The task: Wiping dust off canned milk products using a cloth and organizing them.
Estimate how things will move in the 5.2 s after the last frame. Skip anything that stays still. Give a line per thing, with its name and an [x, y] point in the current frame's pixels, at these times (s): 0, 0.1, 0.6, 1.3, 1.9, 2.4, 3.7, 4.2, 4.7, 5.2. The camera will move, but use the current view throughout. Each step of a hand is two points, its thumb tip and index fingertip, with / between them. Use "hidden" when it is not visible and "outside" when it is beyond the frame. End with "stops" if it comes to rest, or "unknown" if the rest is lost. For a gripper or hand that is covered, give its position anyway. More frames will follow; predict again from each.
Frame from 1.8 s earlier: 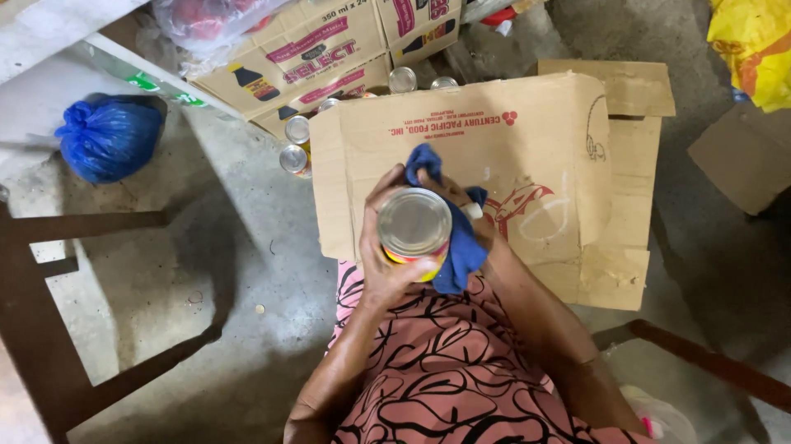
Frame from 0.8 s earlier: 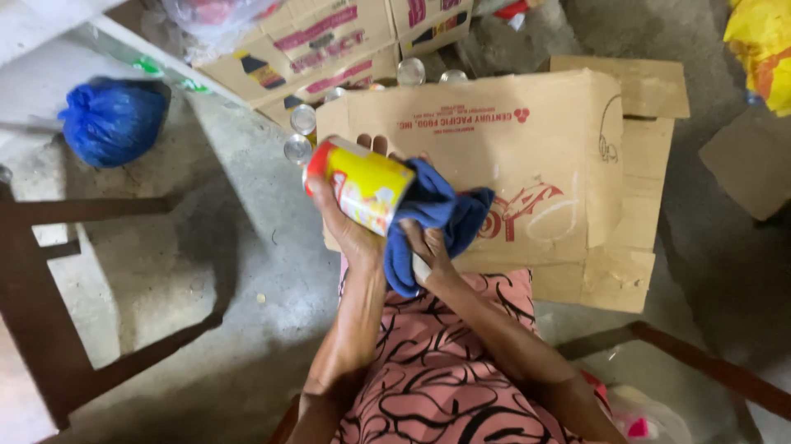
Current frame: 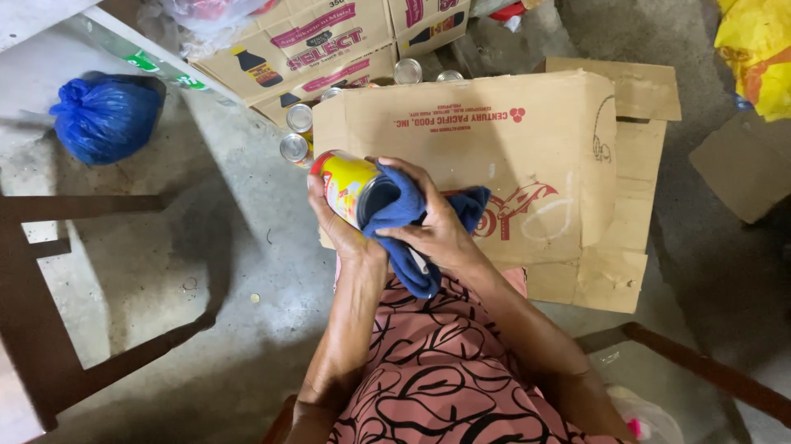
yellow and red milk can: [352, 187] [352, 187] [344, 195] [406, 228] [385, 192] [388, 201] [414, 238] [392, 201] [387, 194] [380, 200]
blue cloth: [414, 228] [414, 224] [437, 211] [444, 223] [437, 192] [433, 225] [459, 235] [439, 222] [437, 204] [428, 199]
left hand: [304, 177]/[340, 167] [310, 177]/[345, 167] [261, 197]/[321, 163] [409, 246]/[375, 189] [418, 215]/[349, 160] [356, 199]/[357, 150] [449, 289]/[417, 191] [446, 237]/[369, 164] [434, 247]/[364, 159] [420, 235]/[360, 167]
right hand: [371, 230]/[387, 159] [369, 225]/[387, 161] [442, 183]/[434, 159] [437, 174]/[400, 158] [412, 210]/[405, 184] [400, 231]/[415, 161] [434, 204]/[405, 169] [439, 210]/[440, 184] [429, 201]/[417, 177] [422, 191]/[394, 159]

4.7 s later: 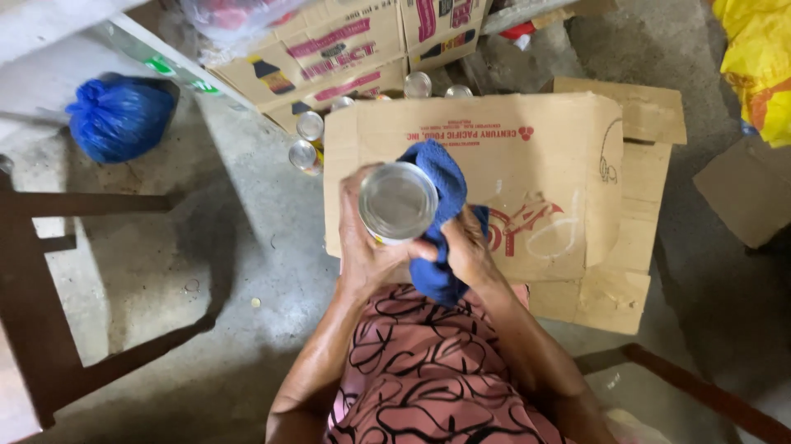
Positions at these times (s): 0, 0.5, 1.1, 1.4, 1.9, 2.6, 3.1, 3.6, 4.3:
yellow and red milk can: [398, 203] [390, 209] [386, 183] [355, 168] [383, 73] outside outside outside outside
blue cloth: [442, 216] [433, 212] [450, 187] [422, 237] [414, 231] stops
left hand: [443, 259]/[377, 169] [429, 247]/[372, 176] [319, 189]/[366, 156] [284, 162]/[341, 142] [347, 37]/[350, 42] outside outside outside outside
right hand: [436, 213]/[426, 188] [433, 202]/[406, 170] [468, 142]/[460, 146] [400, 197]/[397, 194] [381, 132]/[386, 49] outside outside outside outside

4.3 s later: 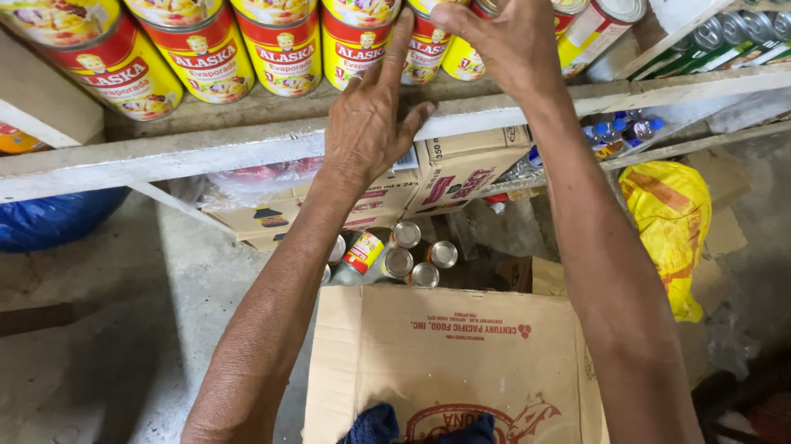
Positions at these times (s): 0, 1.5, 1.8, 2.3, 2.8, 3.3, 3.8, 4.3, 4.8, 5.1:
yellow and red milk can: [395, 263] [395, 263] [395, 263] [401, 234] [366, 335] outside outside outside outside outside
blue cloth: [408, 429] [408, 429] [408, 429] [408, 429] [408, 429] [408, 429] outside outside [513, 401] [441, 407]
flattened cardboard with red print: [455, 376] [523, 381] [520, 391] [480, 398] [466, 376] [446, 336] [446, 327] stops
left hand: [424, 110]/[402, 21] [386, 281]/[380, 255] [395, 241]/[398, 223] [378, 254]/[374, 231] [301, 279]/[293, 268] [288, 401]/[208, 419] [400, 397]/[327, 381] [403, 389]/[334, 360] [400, 379]/[352, 335] [380, 352]/[311, 325]
right hand: [438, 17]/outside [603, 397]/[599, 392] [600, 407]/[599, 402] [562, 410]/[568, 399] [537, 396]/[542, 383] [520, 397]/[513, 384] [484, 413]/[486, 408] outside/[528, 422] [592, 369]/[600, 364] [461, 413]/[461, 399]

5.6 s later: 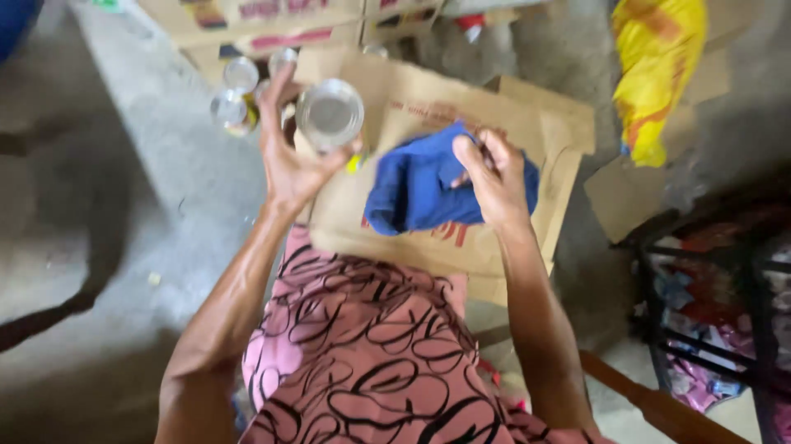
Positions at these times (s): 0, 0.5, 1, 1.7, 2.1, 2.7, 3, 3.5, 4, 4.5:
yellow and red milk can: [331, 121] [343, 143] [341, 152] [349, 148] [361, 146] [352, 145] [361, 149] [356, 149] [348, 140] [340, 131]
blue cloth: [439, 183] [432, 161] [413, 169] [425, 166] [437, 169] [437, 164] [437, 170] [434, 174] [436, 170] [453, 164]
left hand: [354, 141]/[287, 63] [373, 167]/[312, 91] [366, 171]/[334, 115] [372, 165]/[343, 114] [384, 166]/[353, 119] [378, 184]/[339, 115] [387, 166]/[348, 121] [386, 189]/[341, 123] [381, 166]/[337, 122] [359, 132]/[319, 108]
right hand: [462, 141]/[466, 149] [377, 158]/[391, 155] [300, 186]/[326, 144] [333, 188]/[341, 139] [363, 208]/[358, 166] [344, 182]/[348, 130] [370, 204]/[376, 164] [351, 203]/[361, 156] [319, 178]/[333, 124] [434, 152]/[434, 159]

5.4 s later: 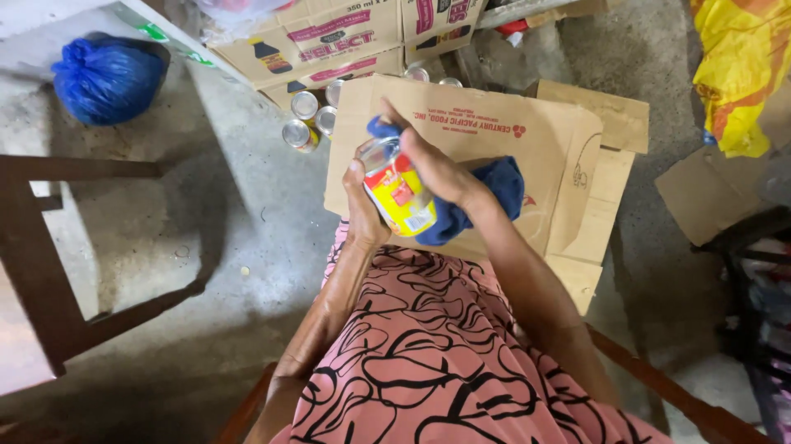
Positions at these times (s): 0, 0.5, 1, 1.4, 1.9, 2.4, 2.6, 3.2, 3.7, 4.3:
yellow and red milk can: [397, 187] [371, 173] [388, 185] [389, 201] [397, 187] [393, 184] [394, 186] [395, 191] [413, 195] [387, 181]
blue cloth: [472, 200] [459, 188] [473, 208] [474, 197] [476, 201] [452, 190] [474, 198] [478, 189] [477, 201] [466, 192]
left hand: [348, 157]/[372, 143] [350, 137]/[363, 137] [330, 149]/[381, 147] [373, 155]/[393, 161] [334, 143]/[391, 152] [361, 145]/[387, 149] [356, 149]/[385, 157] [374, 143]/[382, 144] [373, 164]/[385, 142] [431, 223]/[352, 139]
right hand: [389, 136]/[383, 101] [366, 186]/[369, 132] [403, 151]/[395, 157] [375, 190]/[377, 143] [424, 156]/[430, 141] [388, 212]/[377, 185] [409, 174]/[400, 139] [409, 173]/[422, 124] [430, 154]/[412, 151] [431, 198]/[418, 185]

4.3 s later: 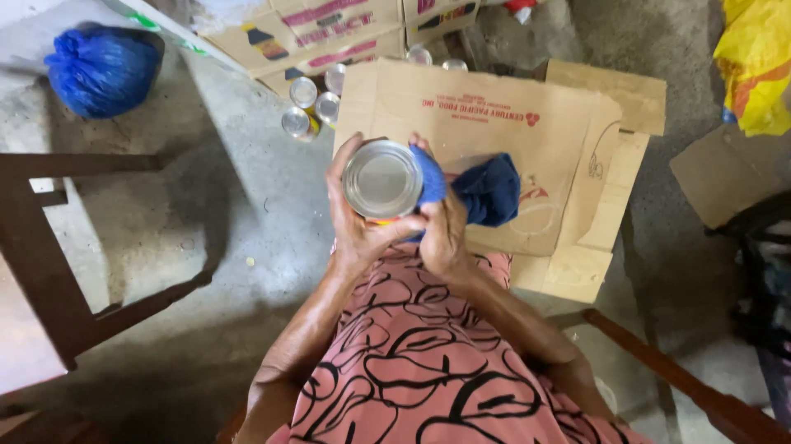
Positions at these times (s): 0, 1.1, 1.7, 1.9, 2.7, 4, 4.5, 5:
yellow and red milk can: [382, 183] [403, 219] [425, 211] [405, 178] [397, 154] [368, 161] [363, 162] [365, 153]
blue cloth: [467, 190] [472, 200] [462, 206] [451, 204] [465, 195] [466, 191] [474, 192] [473, 192]
left hand: [428, 225]/[345, 139] [375, 178]/[383, 143] [429, 177]/[406, 155] [364, 139]/[397, 138] [356, 143]/[384, 145] [323, 140]/[357, 138] [328, 140]/[357, 137] [324, 133]/[357, 129]
right hand: [430, 197]/[417, 183] [425, 140]/[403, 96] [444, 139]/[435, 114] [422, 184]/[425, 153] [391, 182]/[390, 178] [399, 177]/[389, 172] [405, 157]/[399, 155] [390, 148]/[389, 146]

